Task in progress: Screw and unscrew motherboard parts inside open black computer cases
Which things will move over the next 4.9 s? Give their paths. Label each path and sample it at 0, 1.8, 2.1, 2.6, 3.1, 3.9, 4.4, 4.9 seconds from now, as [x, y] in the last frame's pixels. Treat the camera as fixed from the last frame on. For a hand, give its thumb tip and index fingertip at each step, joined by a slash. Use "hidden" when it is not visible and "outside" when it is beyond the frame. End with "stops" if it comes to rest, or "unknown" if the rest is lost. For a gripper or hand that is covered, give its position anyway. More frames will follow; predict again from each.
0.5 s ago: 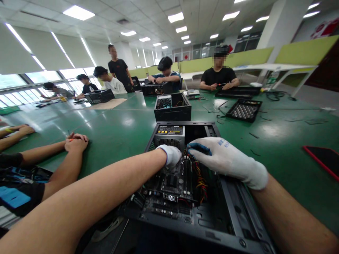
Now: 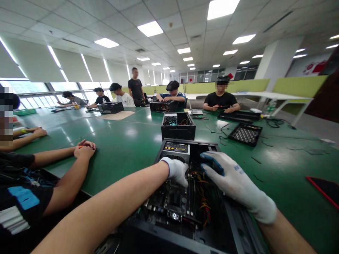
black computer case with black motherboard: [188, 201] [87, 146] stops
black computer case with green motherboard: [179, 126] [179, 126] [179, 126] [177, 127] [178, 137] [185, 187] [184, 193] [186, 206]
CPU cooler with light blue fan: [172, 122] [172, 122] [172, 122] [172, 122] [172, 122] [172, 122] [172, 122] [183, 183]
left hand: [187, 188]/[186, 173] [137, 198]/[142, 191] [147, 188]/[147, 186] [145, 188]/[146, 190] [146, 187]/[146, 189] [172, 220]/[171, 219] outside outside

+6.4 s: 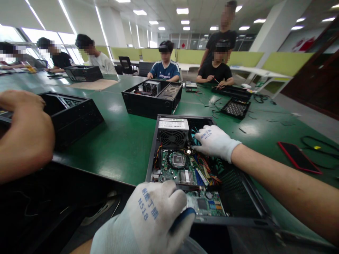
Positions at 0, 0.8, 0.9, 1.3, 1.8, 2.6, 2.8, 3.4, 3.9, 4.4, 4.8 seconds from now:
black computer case with green motherboard: [197, 171] [196, 171] [196, 172] [198, 174] [205, 172] [203, 177] stops
left hand: [189, 210]/[181, 212] [189, 210]/[181, 212] [190, 211]/[180, 213] [189, 211]/[181, 212] [183, 180]/[188, 167] [181, 164]/[181, 154] [182, 166]/[180, 154] [180, 163]/[180, 155] [181, 162]/[180, 156] [180, 163]/[181, 154] [181, 162]/[181, 153]
right hand: [193, 147]/[200, 141] [192, 140]/[194, 139] [191, 141]/[193, 139] [194, 143]/[200, 139] [196, 137]/[199, 137] [197, 133]/[198, 131] [197, 133]/[197, 131] [197, 133]/[198, 132] stops

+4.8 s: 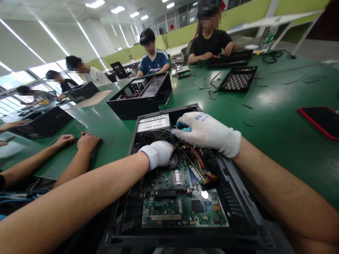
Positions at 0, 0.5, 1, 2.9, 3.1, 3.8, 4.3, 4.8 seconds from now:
black computer case with green motherboard: [180, 182] [180, 182] [182, 179] [57, 146] stops
large black computer case with blue motherboard: [140, 97] [140, 97] [140, 97] [140, 97] [140, 97] [141, 103] [141, 104] [141, 114]
left hand: [173, 162]/[173, 151] [171, 164]/[173, 151] [173, 169]/[174, 150] [130, 176]/[133, 174] [130, 173]/[133, 172] stops
right hand: [172, 131]/[179, 129] [172, 132]/[179, 129] [173, 131]/[179, 129] [97, 145]/[110, 129] [114, 129]/[120, 112] [146, 104]/[148, 98] [143, 108]/[145, 101] [144, 120]/[151, 116]

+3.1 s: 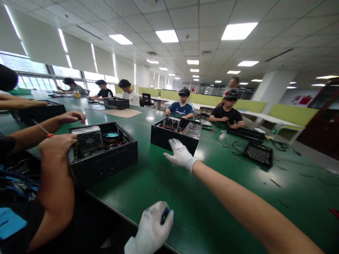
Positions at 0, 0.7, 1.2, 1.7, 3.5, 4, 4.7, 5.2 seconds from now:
large black computer case with blue motherboard: [176, 135] [176, 137] [177, 138] [182, 148] [243, 223] [242, 226] stops
square CPU cooler with black fan: hidden hidden hidden hidden [204, 186] [204, 186] [195, 182] [213, 182]
left hand: [169, 210]/[169, 211] [170, 207]/[167, 212] [169, 207]/[167, 210] [170, 209]/[167, 209] outside outside outside outside
right hand: [164, 154]/[170, 140] [187, 142]/[189, 137] [187, 145]/[189, 140] [197, 159]/[201, 158] unknown

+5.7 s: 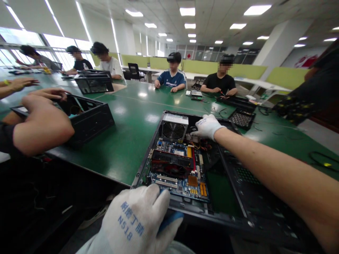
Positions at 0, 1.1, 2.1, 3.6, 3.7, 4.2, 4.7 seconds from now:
large black computer case with blue motherboard: [202, 171] [201, 177] [197, 180] [196, 178] [197, 175] [196, 168] [200, 163]
left hand: [176, 211]/[167, 200] [190, 145]/[186, 143] [179, 158]/[181, 151] [180, 159]/[181, 151] [180, 159]/[181, 151] [184, 159]/[185, 146] [203, 142]/[194, 144]
right hand: [191, 134]/[200, 129] [219, 130]/[215, 130] [222, 136]/[216, 135] [221, 137]/[216, 135] [221, 137]/[215, 135] [224, 135]/[218, 130] [248, 149]/[239, 146]

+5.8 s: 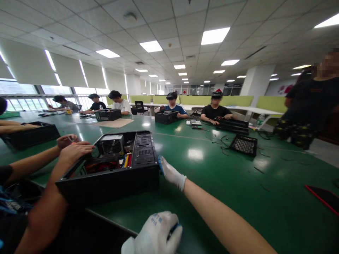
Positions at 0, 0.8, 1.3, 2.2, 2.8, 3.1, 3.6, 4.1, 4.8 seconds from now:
black computer case with black motherboard: [166, 117] [166, 117] [166, 117] [167, 141] [173, 165] [184, 186] [195, 208] [206, 217] [208, 214]
large black computer case with blue motherboard: [114, 168] [104, 155] stops
left hand: [178, 229]/[178, 220] [190, 219]/[188, 223] [184, 180]/[183, 178] [174, 144]/[174, 137] [187, 175]/[185, 168] [202, 217]/[201, 216] outside/[194, 253] outside outside
right hand: [158, 158]/[157, 155] [202, 185]/[202, 177] [203, 185]/[202, 177] [202, 186]/[202, 178] [222, 178]/[217, 171] [222, 182]/[215, 172] [224, 224]/[241, 235] [216, 226]/[230, 228] [186, 197]/[192, 197]

